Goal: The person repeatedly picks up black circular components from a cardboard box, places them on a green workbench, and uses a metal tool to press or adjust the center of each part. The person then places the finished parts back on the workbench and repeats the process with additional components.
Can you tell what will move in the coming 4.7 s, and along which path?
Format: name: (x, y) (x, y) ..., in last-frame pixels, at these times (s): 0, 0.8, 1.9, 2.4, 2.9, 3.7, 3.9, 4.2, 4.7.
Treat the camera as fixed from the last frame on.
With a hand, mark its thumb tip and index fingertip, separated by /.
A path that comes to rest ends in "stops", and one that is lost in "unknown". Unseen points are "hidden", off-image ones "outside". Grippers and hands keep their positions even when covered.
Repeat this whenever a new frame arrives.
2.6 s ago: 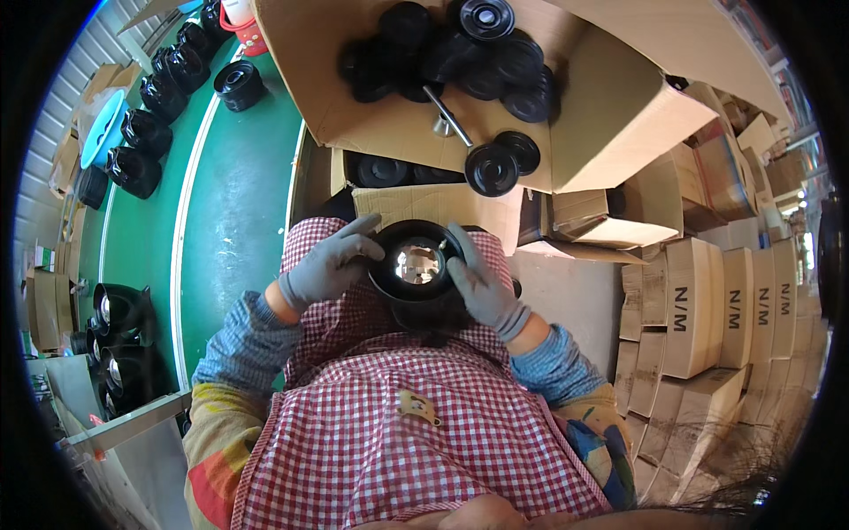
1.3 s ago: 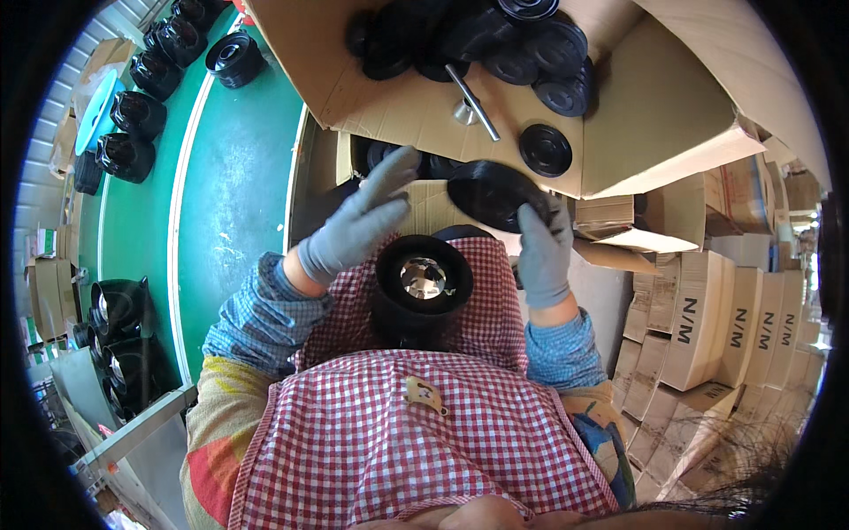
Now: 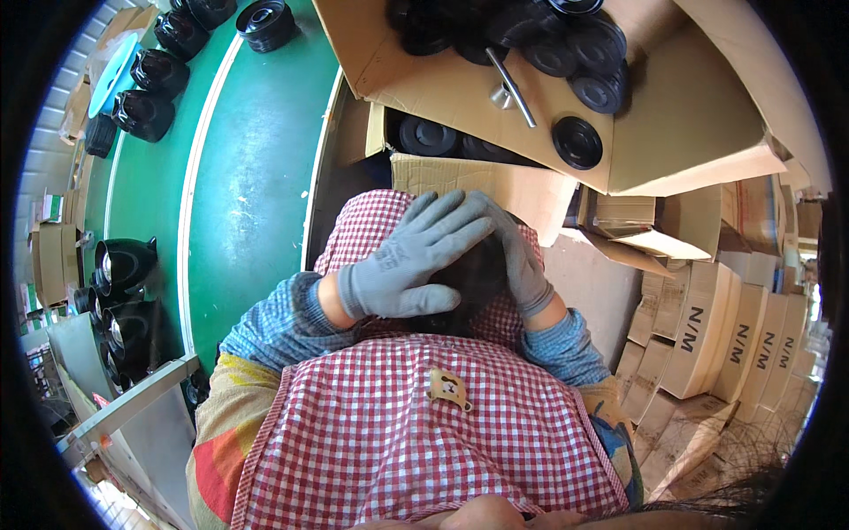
black thermos jug: (458, 278) (471, 285) (452, 274) (448, 265) (433, 268) (448, 269) (453, 271) stops
metal T-handle wrench: (509, 89) (509, 89) (509, 89) (509, 89) (509, 89) (509, 89) (509, 89) (503, 84) (473, 238)
left hand: (459, 305)/(485, 220) (465, 317)/(478, 216) (451, 234)/(443, 212) (496, 226)/(501, 217) (495, 237)/(497, 227) (480, 250)/(486, 245) (482, 246)/(485, 236) (434, 148)/(437, 139) (431, 254)/(442, 227)
right hand: (510, 233)/(478, 203) (495, 250)/(483, 213) (457, 318)/(433, 238) (409, 333)/(365, 282) (411, 310)/(389, 264) (467, 330)/(414, 292) (449, 323)/(408, 277) (505, 111)/(511, 87) (525, 247)/(487, 219)

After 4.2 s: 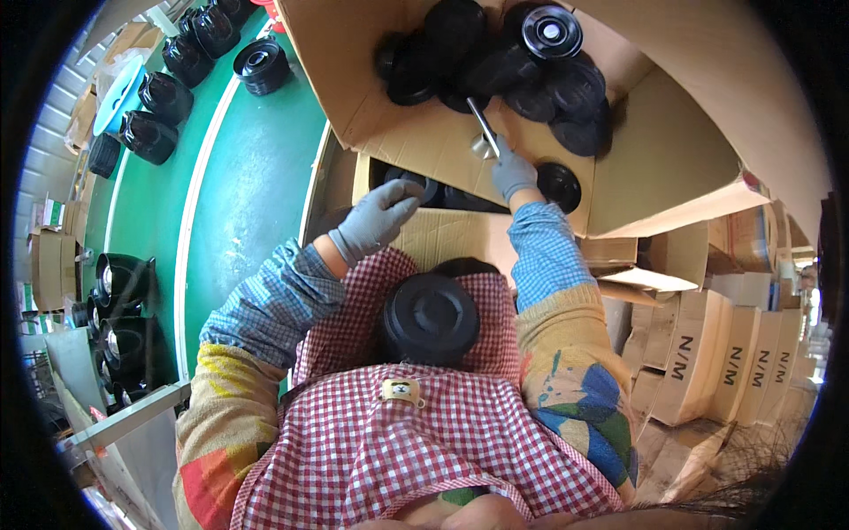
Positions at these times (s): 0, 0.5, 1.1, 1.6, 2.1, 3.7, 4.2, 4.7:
black thermos jug: (430, 322) (430, 322) (430, 322) (430, 322) (430, 322) (430, 322) (430, 322) (328, 245)
metal T-handle wrench: (486, 134) (445, 294) (444, 301) (437, 301) (450, 304) (447, 312) (502, 175) (500, 150)
left hand: (415, 203)/(418, 193) (404, 309)/(416, 284) (404, 317)/(404, 298) (456, 267)/(442, 267) (426, 320)/(413, 311) (443, 283)/(426, 287) (369, 307)/(390, 294) (301, 280)/(301, 257)
right hand: (488, 161)/(494, 136) (495, 300)/(460, 275) (477, 308)/(449, 282) (444, 365)/(434, 287) (480, 307)/(439, 273) (452, 346)/(458, 308) (498, 214)/(501, 211) (503, 155)/(525, 137)

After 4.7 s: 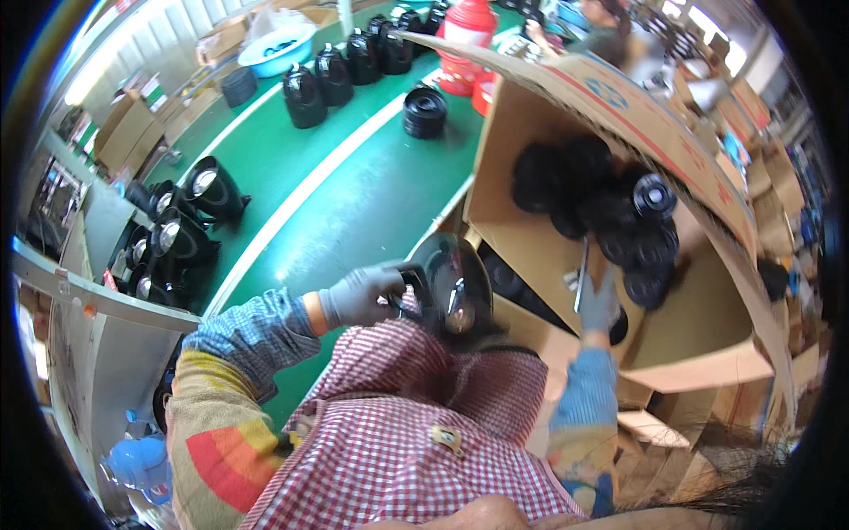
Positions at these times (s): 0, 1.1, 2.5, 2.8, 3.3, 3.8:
black thermos jug: (448, 289) (276, 116) stops
black thermos jug: (215, 189) (207, 183) (479, 396) (483, 394) (483, 394) (475, 405)
round black plastic base cap: (616, 325) (616, 325) (616, 325) (611, 323) (530, 356) (501, 395)
left hand: (394, 305)/(406, 287) (232, 192)/(213, 175) (439, 410)/(453, 397) (462, 352)/(473, 337) (497, 355)/(520, 339) (489, 369)/(493, 377)
right hand: (581, 280)/(601, 272) (550, 358)/(557, 348) (553, 332)/(566, 317) (595, 340)/(604, 334) (562, 373)/(559, 353) (505, 396)/(497, 394)

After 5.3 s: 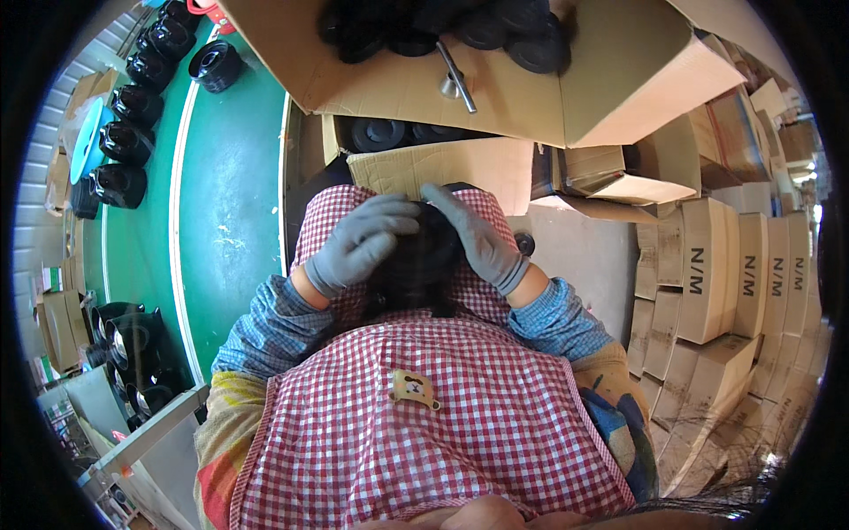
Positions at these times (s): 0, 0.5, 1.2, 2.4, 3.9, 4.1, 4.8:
black thermos jug: (415, 269) (430, 274) (410, 269) (395, 259) (375, 243) stops
round black plastic base cap: (422, 240) (426, 251) (411, 239) hidden (372, 208) stops
metal T-handle wrench: (455, 78) (455, 78) (455, 78) (455, 78) (404, 230) (403, 224) (402, 204)
left hand: (387, 236)/(412, 218) (431, 289)/(427, 201) (406, 248)/(395, 183) (442, 219)/(459, 210) (405, 196)/(397, 203) (428, 176)/(429, 178) (478, 283)/(470, 267)
right hand: (460, 223)/(433, 188) (433, 238)/(419, 211) (430, 278)/(413, 227) (399, 291)/(358, 257) (429, 270)/(391, 213) (389, 260)/(362, 195) (384, 177)/(380, 193)

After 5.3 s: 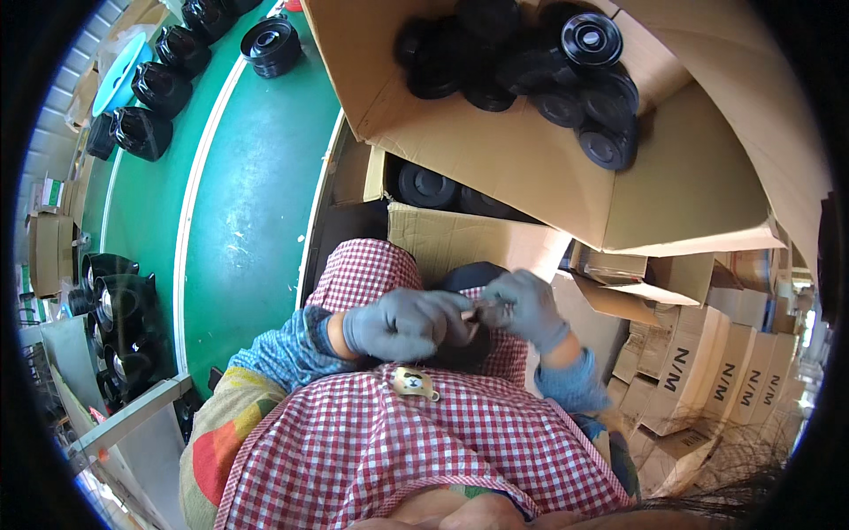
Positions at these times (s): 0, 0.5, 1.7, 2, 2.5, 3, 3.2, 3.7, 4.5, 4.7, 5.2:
black thermos jug: (458, 338) (423, 316) (160, 117) stops
black thermos jug: (127, 302) (127, 302) (127, 302) (118, 288) (158, 258) (434, 345) (434, 343) (438, 321) stops
round black plastic base cap: (460, 331) (429, 291) hidden hidden hidden hidden hidden hidden hidden hidden hidden
metal T-handle wrench: (471, 313) (535, 143) (540, 157) stops
round black plastic base cap: hidden hidden hidden hidden hidden hidden hidden hidden (488, 103) (474, 141) (458, 163)
left hand: (430, 351)/(414, 356) (382, 347)/(407, 332) (171, 149)/(157, 151) (135, 279)/(114, 283) (200, 285)/(181, 278) (407, 386)/(421, 378) (410, 382)/(422, 373) (410, 297)/(419, 280) (433, 144)/(434, 133) (443, 126)/(451, 130) (434, 199)/(443, 162)
right hand: (475, 308)/(485, 296) (544, 160)/(548, 167) (511, 271)/(516, 262) (504, 266)/(507, 259) (350, 287)/(363, 216) (464, 311)/(434, 279) (448, 308)/(432, 282) (547, 91)/(574, 73) (491, 125)/(493, 117) (471, 158)/(469, 150) (489, 177)/(479, 155)

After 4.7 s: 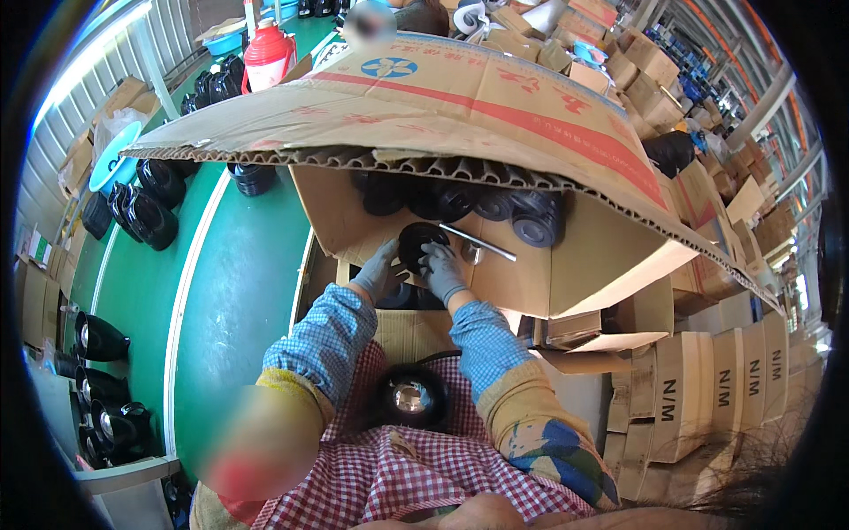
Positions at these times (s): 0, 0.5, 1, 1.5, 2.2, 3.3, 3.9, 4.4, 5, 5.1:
black thermos jug: (411, 397) (411, 397) (411, 397) (402, 422) (401, 419) (396, 424) (404, 412) (399, 405) (406, 421) (405, 421)
round black plastic base cap: (422, 248) (406, 266) (420, 378) (412, 403) (407, 400) (408, 400) (409, 400) (414, 388) (407, 401) (406, 400)
left hand: (393, 238)/(402, 241) (391, 299)/(394, 266) (389, 364)/(410, 354) (392, 385)/(408, 387) (390, 390)/(410, 382) (406, 401)/(396, 340) (395, 378)/(396, 347) (438, 356)/(434, 348) (427, 369)/(426, 359) (432, 368)/(430, 359)
right hand: (422, 262)/(419, 256) (432, 274)/(424, 257) (461, 369)/(424, 361) (422, 397)/(433, 400) (423, 392)/(421, 389) (413, 437)/(403, 395) (419, 417)/(416, 368) (381, 448)/(354, 403) (409, 424)/(378, 387) (399, 433)/(369, 395)

